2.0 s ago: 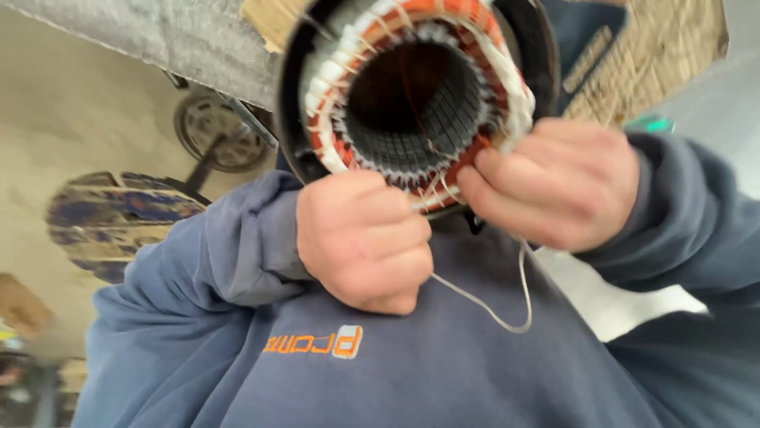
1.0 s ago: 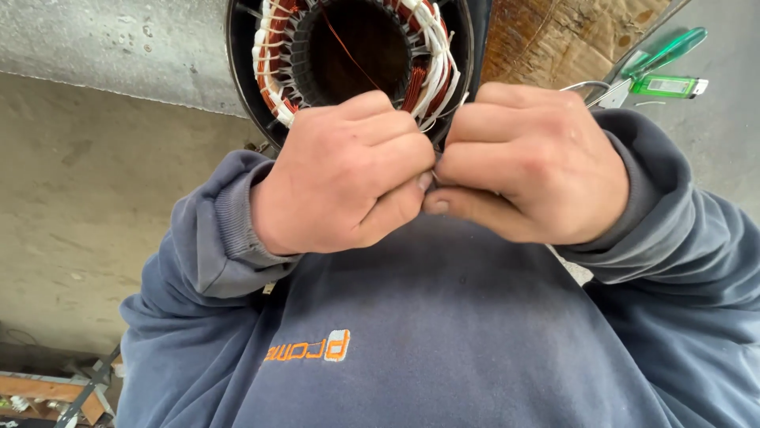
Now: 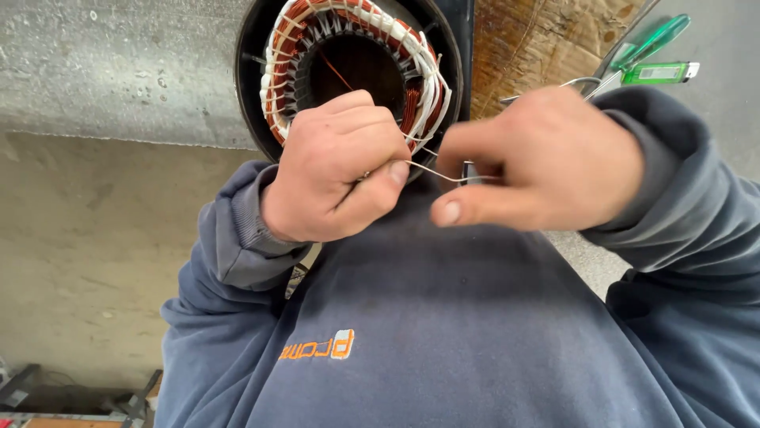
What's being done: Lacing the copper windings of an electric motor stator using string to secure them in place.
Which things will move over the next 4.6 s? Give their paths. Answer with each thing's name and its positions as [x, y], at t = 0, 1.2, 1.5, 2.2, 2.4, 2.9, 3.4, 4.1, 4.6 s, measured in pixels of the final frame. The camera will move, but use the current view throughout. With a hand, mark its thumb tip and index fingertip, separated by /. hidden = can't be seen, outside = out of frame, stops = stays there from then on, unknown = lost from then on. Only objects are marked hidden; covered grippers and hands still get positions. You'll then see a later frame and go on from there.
electric motor stator with copper windings in black housing: [350, 81] [367, 60] [358, 57] [344, 57] [344, 56] [341, 53] [329, 46] [348, 59] [357, 63]
white lacing string: [445, 176] [411, 189] [414, 195] [422, 179] [424, 174] [468, 170] [449, 147] [437, 137] [453, 150]
left hand: [397, 166]/[391, 167] [421, 141]/[397, 129] [413, 145]/[397, 112] [407, 145]/[401, 123] [412, 146]/[399, 124] [407, 146]/[397, 127] [385, 142]/[391, 128] [407, 144]/[399, 116] [407, 148]/[408, 121]
right hand: [445, 213]/[463, 187] [456, 212]/[480, 236] [503, 234]/[492, 243] [480, 243]/[499, 226] [467, 258]/[485, 230] [478, 122]/[510, 92] [388, 83]/[401, 75] [459, 159]/[454, 156] [476, 179]/[467, 182]

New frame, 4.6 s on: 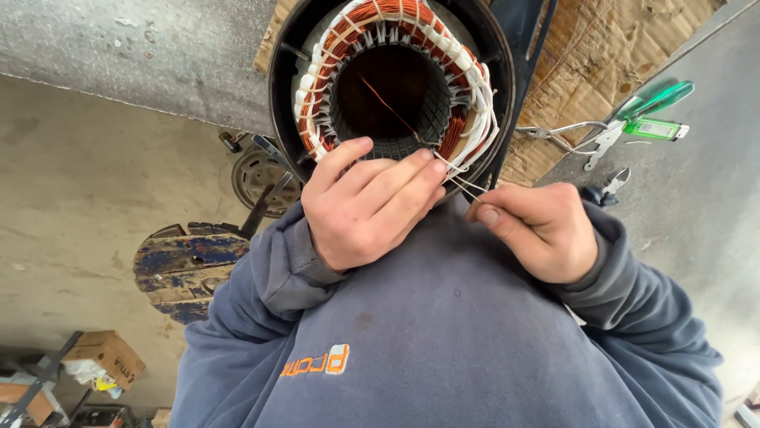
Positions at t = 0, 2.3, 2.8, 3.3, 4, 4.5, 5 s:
electric motor stator with copper windings in black housing: [392, 95] [391, 172] [387, 190] [387, 177] [383, 134] stops
white lacing string: [465, 183] hidden hidden [431, 214] [351, 102] [352, 117] [355, 115]
left hand: [427, 181]/[437, 160] [421, 245]/[444, 233] [416, 253]/[440, 243] [418, 249]/[438, 234] [417, 222]/[434, 200] [421, 219]/[435, 196] [422, 215]/[434, 195]

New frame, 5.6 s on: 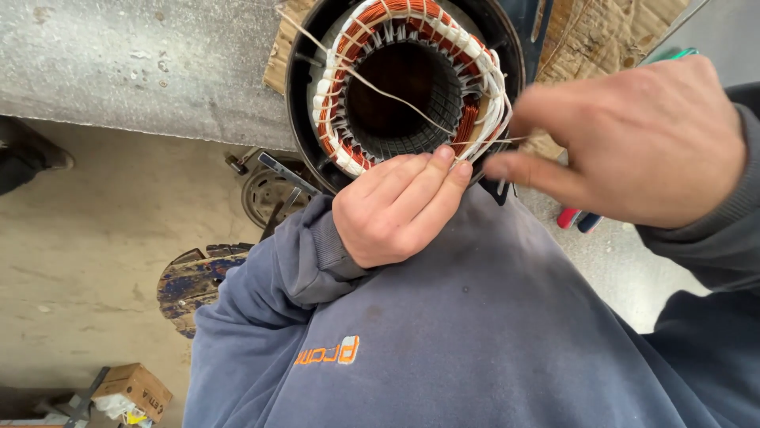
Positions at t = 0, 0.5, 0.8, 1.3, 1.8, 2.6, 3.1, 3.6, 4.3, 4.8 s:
electric motor stator with copper windings in black housing: [404, 93] [414, 96] [415, 100] [398, 107] [392, 114] [375, 92] [367, 81] [366, 72] [358, 67] [363, 53]
white lacing string: [380, 90] [380, 82] [384, 85] [404, 124] [419, 158] [425, 144] [400, 128] [373, 99] [393, 100] [404, 92]
left hand: [450, 176]/[461, 158] [450, 187]/[470, 170] [456, 182]/[469, 173] [432, 184]/[435, 166] [437, 143]/[412, 132] [447, 130]/[405, 131] [444, 135]/[404, 142] [448, 144]/[416, 135] [430, 124]/[415, 108] [428, 121]/[416, 104]
right hand: [508, 168]/[538, 137] [441, 159]/[441, 173] [448, 157]/[472, 167] [462, 189]/[481, 203] [472, 169]/[466, 178] [482, 170]/[527, 175] [487, 232]/[510, 216] [539, 111]/[551, 119] [544, 202]/[557, 188] [533, 204]/[550, 183]

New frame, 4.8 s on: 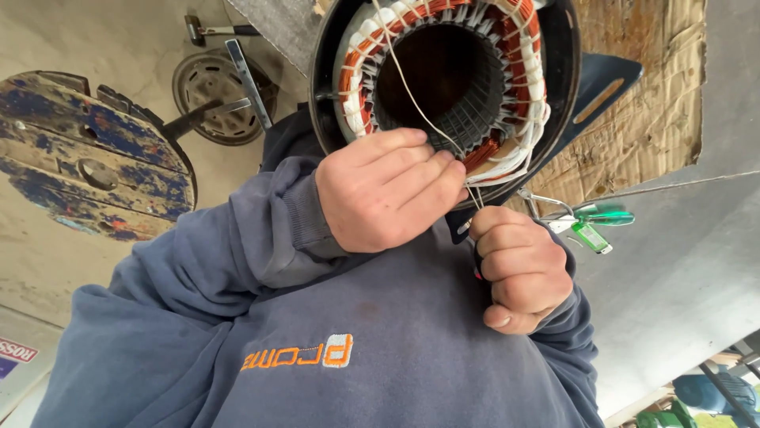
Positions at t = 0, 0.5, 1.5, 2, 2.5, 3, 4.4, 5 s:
electric motor stator with copper windings in black housing: [442, 86] [445, 81] [389, 113] [380, 136] [380, 162] [392, 171] [418, 197] [445, 177]
white lacing string: [433, 128] [516, 222] [523, 201] [526, 191] [520, 199] [402, 246] [414, 323] [443, 338]
left hand: [448, 185]/[449, 163] [437, 176]/[444, 167] [412, 214]/[421, 196] [414, 224]/[409, 206] [412, 245]/[405, 228] [414, 253]/[409, 247] [413, 289]/[418, 239] [474, 250]/[420, 202]
right hand: [492, 317]/[504, 293] [543, 209]/[570, 170] unknown

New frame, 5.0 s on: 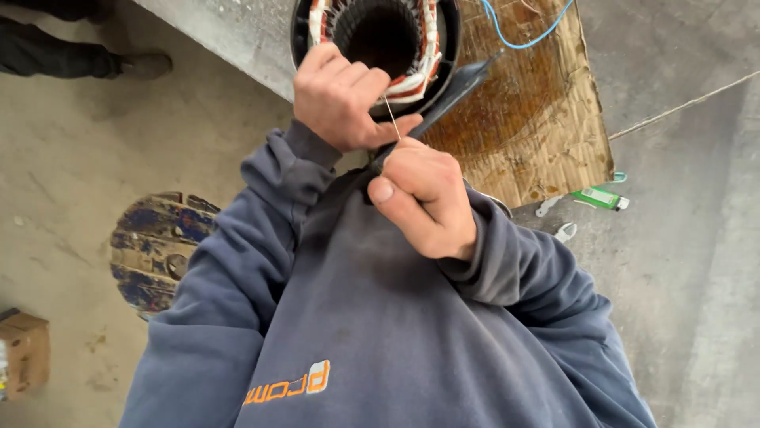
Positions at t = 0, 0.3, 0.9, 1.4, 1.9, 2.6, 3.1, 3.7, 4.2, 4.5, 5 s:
electric motor stator with copper windings in black housing: [375, 38] [382, 35] [386, 15] [394, 22] [405, 29] [413, 42] [402, 44] [406, 54] stops
white lacing string: [392, 119] [396, 125] [403, 112] [433, 158] [428, 164] [440, 141] [445, 150] [457, 195] [452, 194] [449, 187] [450, 179]
left hand: [420, 113]/[372, 89] [425, 117]/[375, 81] [408, 98]/[406, 78] [403, 117]/[389, 103] [407, 120]/[396, 104] [407, 123]/[394, 108] [404, 125]/[392, 114] [407, 159]/[392, 142] [409, 152]/[391, 137] [409, 151]/[391, 136] [409, 145]/[395, 133]
right hand: [378, 187]/[396, 202] [384, 199]/[403, 210] [388, 195]/[405, 197] [511, 117]/[504, 113] [438, 113]/[434, 68] [457, 95]/[439, 75] [458, 103]/[445, 71] [476, 114]/[458, 99] [441, 133]/[439, 94] [435, 131]/[443, 97] [428, 122]/[442, 86]

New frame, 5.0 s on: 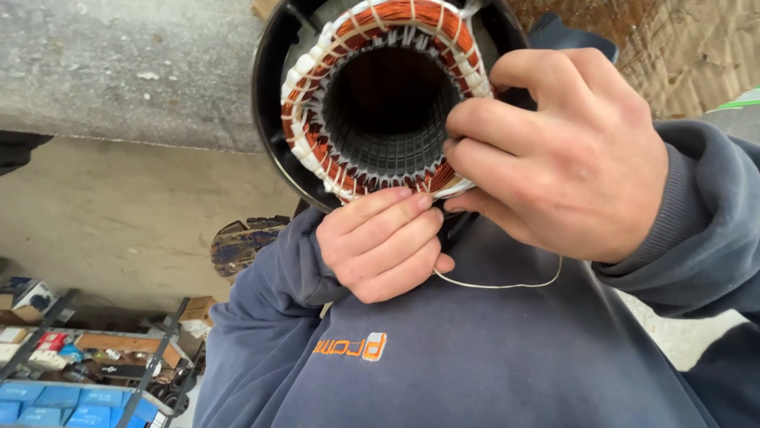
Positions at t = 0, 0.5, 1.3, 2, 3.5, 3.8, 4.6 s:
electric motor stator with copper windings in black housing: [389, 101] [393, 109] [399, 106] [396, 114] [401, 123] [400, 135] [409, 136]
white lacing string: [522, 285] [529, 293] [520, 292] [524, 292] [517, 296] [511, 274] [510, 286]
left hand: [449, 248]/[427, 229] [449, 243]/[426, 231] [453, 252]/[433, 236] [449, 253]/[432, 236] [446, 258]/[435, 252] [438, 250]/[429, 241] [450, 251]/[436, 247]
right hand: [467, 197]/[464, 151] [494, 197]/[460, 161] [478, 207]/[474, 163] [506, 159]/[518, 141] [534, 61]/[547, 45] [522, 119]/[539, 105] [473, 207]/[494, 178]

